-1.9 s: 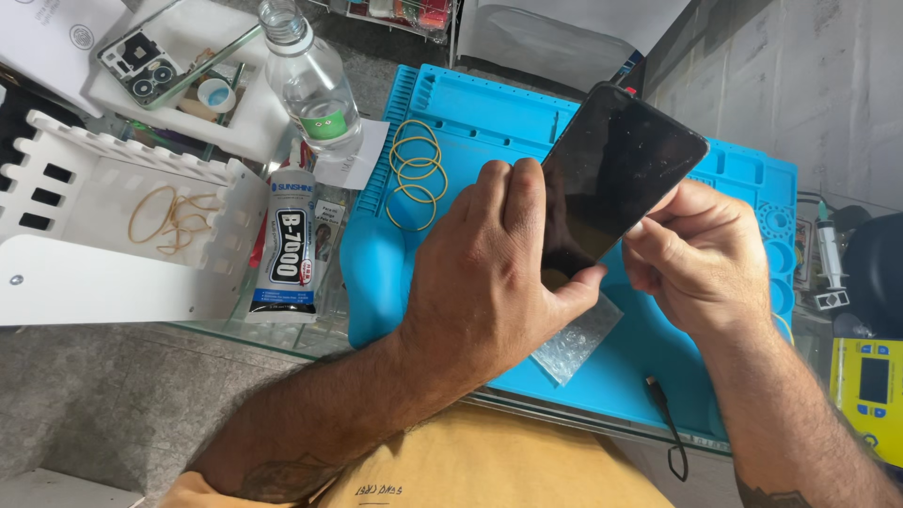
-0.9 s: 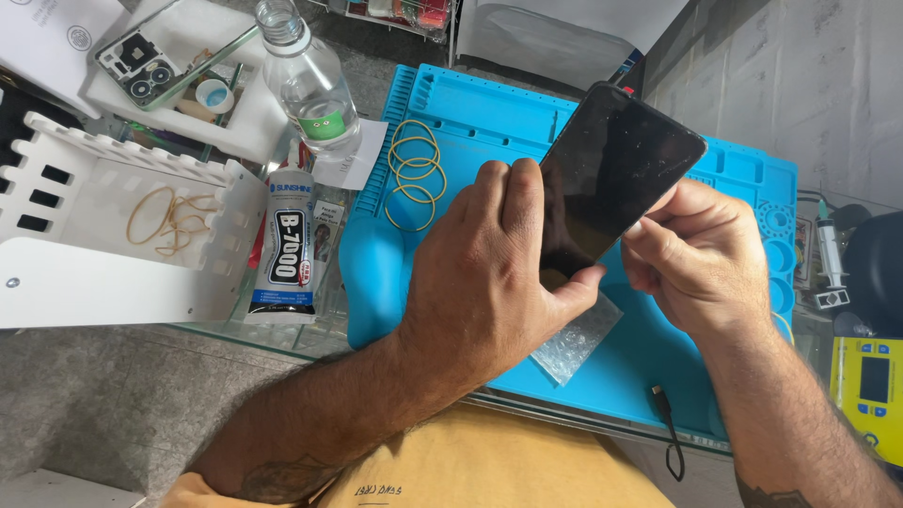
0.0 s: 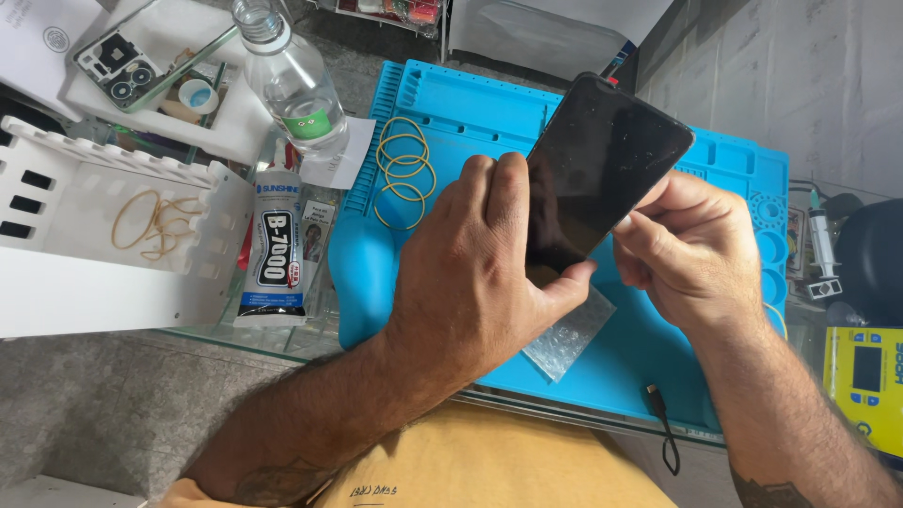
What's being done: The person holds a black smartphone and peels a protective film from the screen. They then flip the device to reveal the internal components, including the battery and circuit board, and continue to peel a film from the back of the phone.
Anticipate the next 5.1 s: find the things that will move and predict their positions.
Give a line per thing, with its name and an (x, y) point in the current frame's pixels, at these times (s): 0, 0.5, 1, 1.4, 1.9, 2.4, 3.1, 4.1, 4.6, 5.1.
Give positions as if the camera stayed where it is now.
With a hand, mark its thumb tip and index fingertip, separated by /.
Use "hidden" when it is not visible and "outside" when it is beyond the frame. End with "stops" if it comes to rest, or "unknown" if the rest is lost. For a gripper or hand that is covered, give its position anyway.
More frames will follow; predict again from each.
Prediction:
black smartphone: (591, 183) (587, 190) (577, 192) (578, 191) (580, 190) (582, 192) (597, 220) (560, 205) (521, 231) (517, 237)
left hand: (585, 262)/(518, 173) (594, 277)/(527, 182) (594, 278)/(533, 184) (590, 276)/(529, 184) (595, 277)/(532, 174) (592, 265)/(530, 169) (613, 307)/(559, 222) (585, 299)/(528, 188) (546, 306)/(485, 221) (542, 323)/(489, 223)
right hand: (623, 217)/(618, 216) (623, 217)/(628, 220) (613, 220)/(621, 228) (609, 221)/(623, 228) (618, 223)/(626, 229) (615, 220)/(622, 230) (649, 231)/(643, 248) outside/(773, 340) unknown

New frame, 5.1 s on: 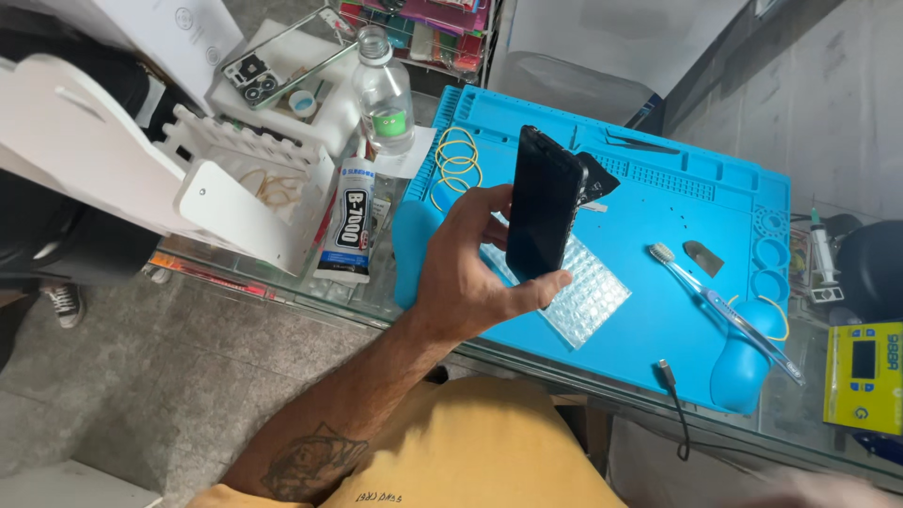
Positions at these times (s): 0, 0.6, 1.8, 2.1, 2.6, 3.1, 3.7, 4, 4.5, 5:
black smartphone: (542, 209) (541, 222) (551, 230) stops
left hand: (558, 278)/(521, 198) (561, 290)/(527, 204) (563, 297)/(535, 212) (564, 295)/(535, 215) (565, 290)/(529, 215) (561, 279)/(515, 206) stops

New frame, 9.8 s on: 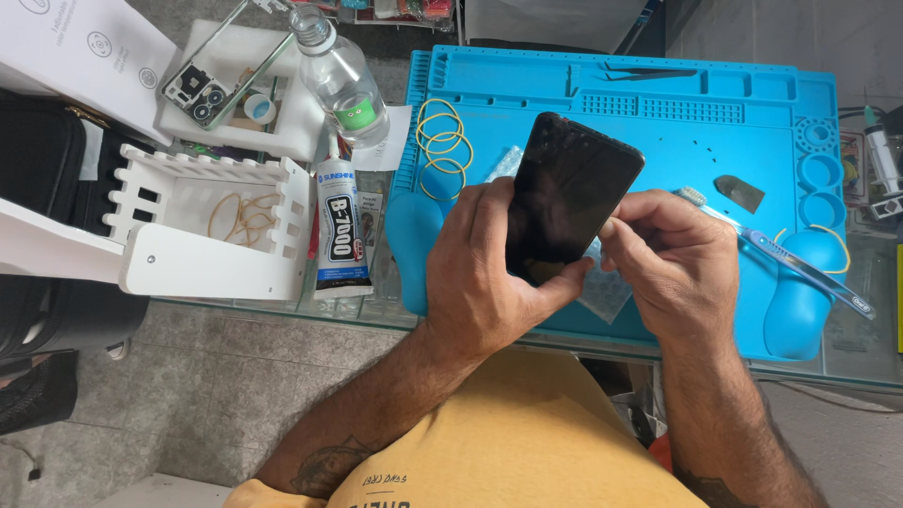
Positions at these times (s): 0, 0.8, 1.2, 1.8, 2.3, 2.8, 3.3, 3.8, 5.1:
left hand: (583, 254)/(511, 183) (581, 255)/(512, 184) (582, 257)/(513, 185) (588, 267)/(533, 198) (587, 267)/(535, 197) (586, 266)/(532, 196) (587, 274)/(539, 199) (596, 269)/(537, 198) (577, 288)/(555, 213)
right hand: (603, 218)/(600, 222) (603, 219)/(602, 223) (602, 219)/(600, 223) (601, 222)/(597, 227) (600, 227)/(595, 228) (596, 229)/(595, 230) (597, 228)/(592, 225) (599, 234)/(598, 233) (586, 236)/(588, 230)

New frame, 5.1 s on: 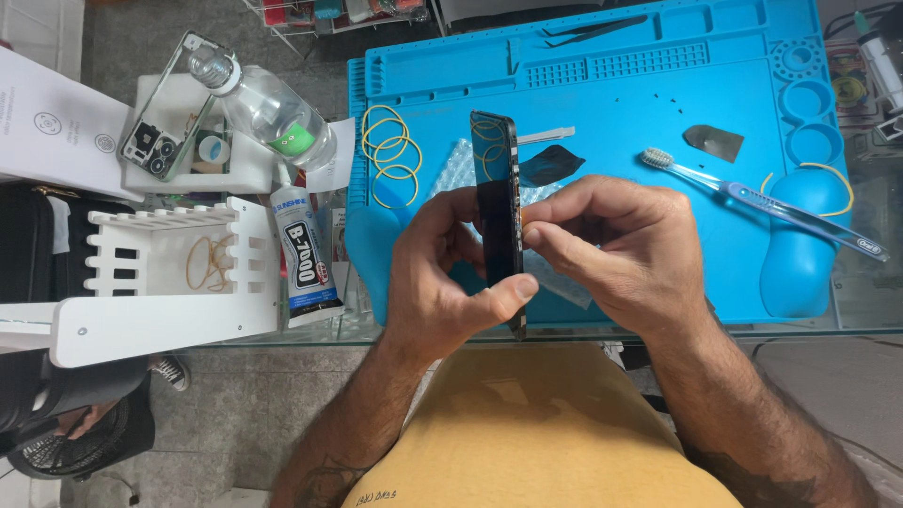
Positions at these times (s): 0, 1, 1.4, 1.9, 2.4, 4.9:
black smartphone: (501, 212) (501, 211) (507, 214) (499, 207) (523, 223) (430, 225)
left hand: (524, 282)/(497, 206) (525, 281)/(495, 206) (527, 284)/(498, 210) (524, 278)/(486, 204) (529, 296)/(509, 219) (467, 303)/(452, 219)
right hand: (526, 226)/(530, 218) (531, 225)/(530, 223) (583, 247)/(561, 256) (608, 262)/(583, 278) (543, 252)/(556, 244) outside

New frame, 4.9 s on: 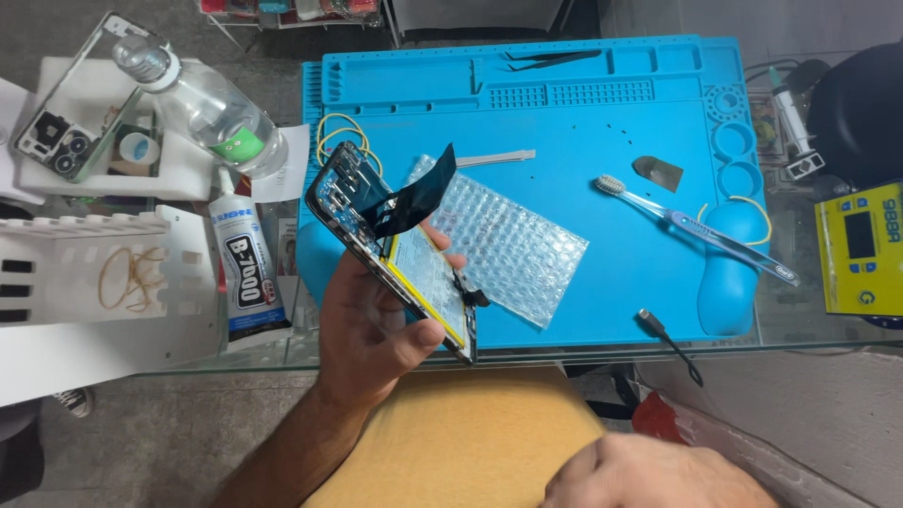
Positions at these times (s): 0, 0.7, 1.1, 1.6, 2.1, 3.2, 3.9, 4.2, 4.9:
black smartphone: (395, 247) (443, 246) (451, 244) (460, 248) (465, 252) stops
left hand: (434, 330)/(417, 241) (478, 326)/(426, 229) (488, 324)/(437, 227) (497, 326)/(445, 229) (500, 321)/(435, 230) stops
right hand: outside (488, 298)/(479, 294) (497, 290)/(491, 293) (505, 279)/(498, 287) (509, 288)/(511, 293) (506, 293)/(512, 296) stops

